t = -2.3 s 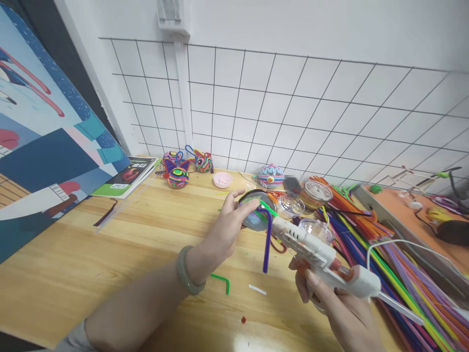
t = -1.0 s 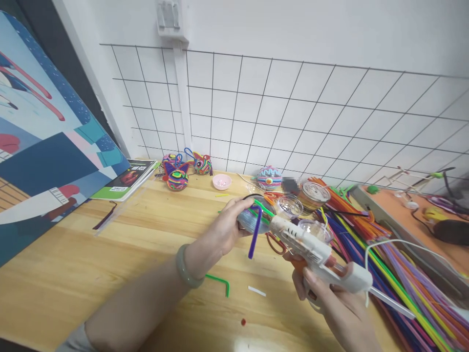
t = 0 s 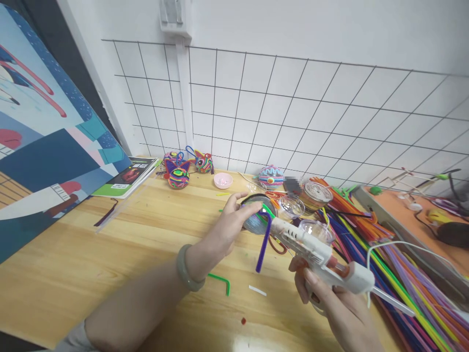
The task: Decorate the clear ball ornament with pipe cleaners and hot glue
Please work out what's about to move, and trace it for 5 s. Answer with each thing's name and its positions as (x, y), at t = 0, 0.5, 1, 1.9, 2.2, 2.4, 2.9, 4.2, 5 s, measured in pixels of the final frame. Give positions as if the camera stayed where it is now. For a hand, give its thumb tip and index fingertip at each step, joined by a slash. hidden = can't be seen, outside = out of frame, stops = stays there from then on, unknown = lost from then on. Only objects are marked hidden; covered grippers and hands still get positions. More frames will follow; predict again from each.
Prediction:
clear ball ornament with pipe cleaners: (257, 213) (257, 213) (246, 202) (249, 199) (258, 204) (257, 202) (263, 205) (270, 208) (272, 207)
white hot glue gun: (317, 254) (318, 254) (323, 251) (250, 283) stops
purple pipe cleaner: (265, 241) (266, 240) (250, 220) (265, 234) (275, 249) (272, 246) (279, 243) (284, 243) (288, 249)
left hand: (261, 202)/(253, 193) (260, 201)/(252, 192) (244, 188)/(245, 185) (255, 194)/(241, 177) (263, 202)/(246, 179) (262, 200)/(245, 178) (264, 200)/(248, 181) (260, 198)/(263, 185) (277, 216)/(268, 187)
right hand: (303, 272)/(293, 271) (303, 271)/(293, 273) (314, 272)/(294, 268) (275, 267)/(269, 261) (286, 247)/(289, 239) (279, 239)/(280, 233) (284, 229)/(279, 224) (286, 232)/(278, 223) (291, 232)/(282, 225)

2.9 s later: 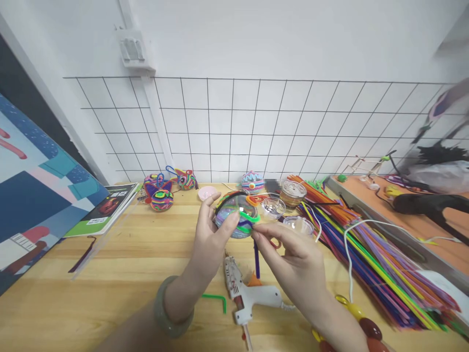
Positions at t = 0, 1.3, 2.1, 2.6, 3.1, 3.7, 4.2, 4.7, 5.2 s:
clear ball ornament with pipe cleaners: (237, 215) (244, 217) (246, 216) (246, 216) (243, 219) (237, 215) (242, 218) (248, 219) (246, 216)
purple pipe cleaner: (256, 248) (259, 248) (263, 252) (264, 252) (261, 262) (251, 233) (250, 230) (252, 226) (264, 257)
left hand: (237, 210)/(223, 194) (233, 209)/(237, 196) (249, 223)/(241, 196) (248, 222)/(242, 196) (251, 221)/(238, 201) (243, 215)/(232, 200) (249, 221)/(237, 202) (254, 225)/(246, 202) (250, 222)/(241, 198)
right hand: (258, 234)/(252, 231) (261, 237)/(252, 230) (264, 235)/(255, 230) (265, 235)/(254, 230) (259, 237)/(251, 233) (256, 235)/(250, 227) (255, 232)/(252, 240) (259, 229)/(262, 242) (260, 236)/(253, 235)

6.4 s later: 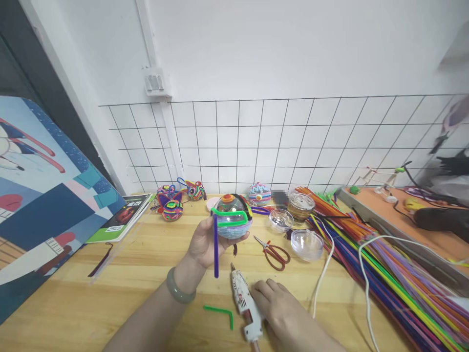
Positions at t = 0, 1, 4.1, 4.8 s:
clear ball ornament with pipe cleaners: (232, 217) (254, 231) (232, 212) (248, 222)
white hot glue gun: (248, 307) (308, 283) (310, 267) (259, 287)
purple pipe cleaner: (216, 245) (253, 261) (240, 233) (266, 254)
left hand: (213, 215)/(231, 207) (247, 236)/(252, 218) (228, 215)/(225, 198) (249, 231)/(241, 206)
right hand: (267, 317)/(251, 306) (295, 291)/(284, 281) (297, 270)/(291, 258) (284, 271)/(282, 271)

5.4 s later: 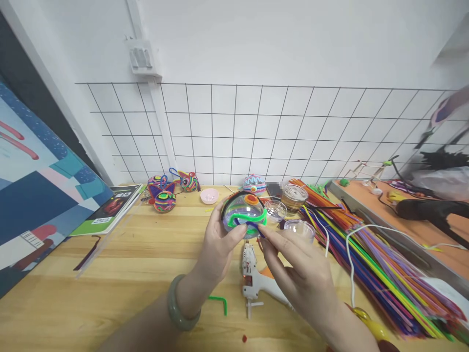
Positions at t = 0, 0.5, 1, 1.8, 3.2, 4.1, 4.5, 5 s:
purple pipe cleaner: (256, 227) (249, 225) (250, 225) (249, 224) (248, 229) (246, 223) stops
left hand: (247, 223)/(238, 198) (247, 223)/(237, 200) (249, 224)/(239, 203) (249, 223)/(239, 203) (238, 218)/(242, 202) (251, 227)/(245, 202) (252, 227)/(247, 205) (250, 225)/(239, 199)

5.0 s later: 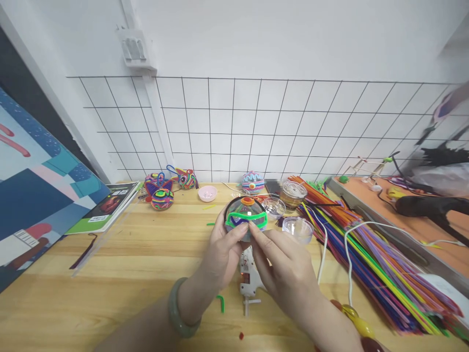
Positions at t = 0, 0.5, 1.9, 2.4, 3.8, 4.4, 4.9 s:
clear ball ornament with pipe cleaners: (245, 218) (245, 218) (250, 238) (252, 243) (256, 245) (253, 234) (254, 234)
purple pipe cleaner: (241, 222) (241, 222) (253, 237) (263, 249) (278, 252) (268, 239) (268, 240)
left hand: (248, 224)/(237, 197) (248, 222)/(239, 198) (260, 240)/(262, 225) (261, 249)/(264, 230) (270, 260)/(268, 229) (262, 241)/(263, 219) (261, 242)/(262, 220)
right hand: (256, 244)/(247, 226) (257, 242)/(248, 233) (267, 248)/(259, 252) (267, 251)/(267, 260) (268, 255)/(270, 259) (272, 241)/(269, 244) (269, 243)/(267, 248)

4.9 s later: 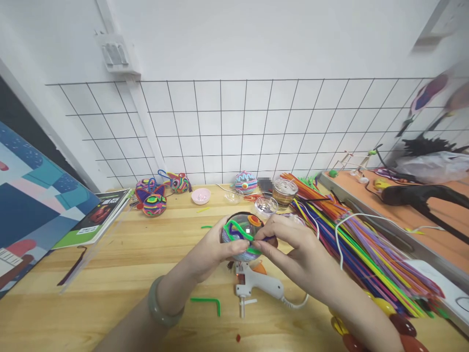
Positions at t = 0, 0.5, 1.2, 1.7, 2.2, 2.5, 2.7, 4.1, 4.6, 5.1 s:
clear ball ornament with pipe cleaners: (243, 236) (244, 235) (243, 241) (243, 243) (244, 244) (243, 245) (242, 245) (214, 214) (209, 210) (229, 225)
white hot glue gun: (250, 280) (250, 280) (250, 280) (250, 280) (250, 280) (250, 280) (250, 280) (247, 274) (268, 265) (284, 261)
purple pipe cleaner: (256, 241) (255, 239) (250, 243) (250, 246) (250, 245) (249, 244) (251, 238) (218, 192) (216, 192) (242, 212)
left hand: (249, 243)/(252, 220) (247, 239)/(252, 221) (247, 238)/(250, 227) (248, 239)/(254, 231) (246, 239)/(252, 234) (245, 238)/(251, 235) (244, 237)/(251, 234) (207, 204)/(217, 200) (206, 202)/(211, 199) (232, 219)/(234, 215)
right hand: (258, 243)/(256, 248) (258, 240)/(258, 244) (257, 244)/(253, 248) (256, 243)/(254, 248) (255, 242)/(254, 247) (253, 242)/(252, 246) (253, 242)/(247, 238) (266, 284)/(251, 270) (262, 276)/(264, 279) (274, 274)/(271, 272)

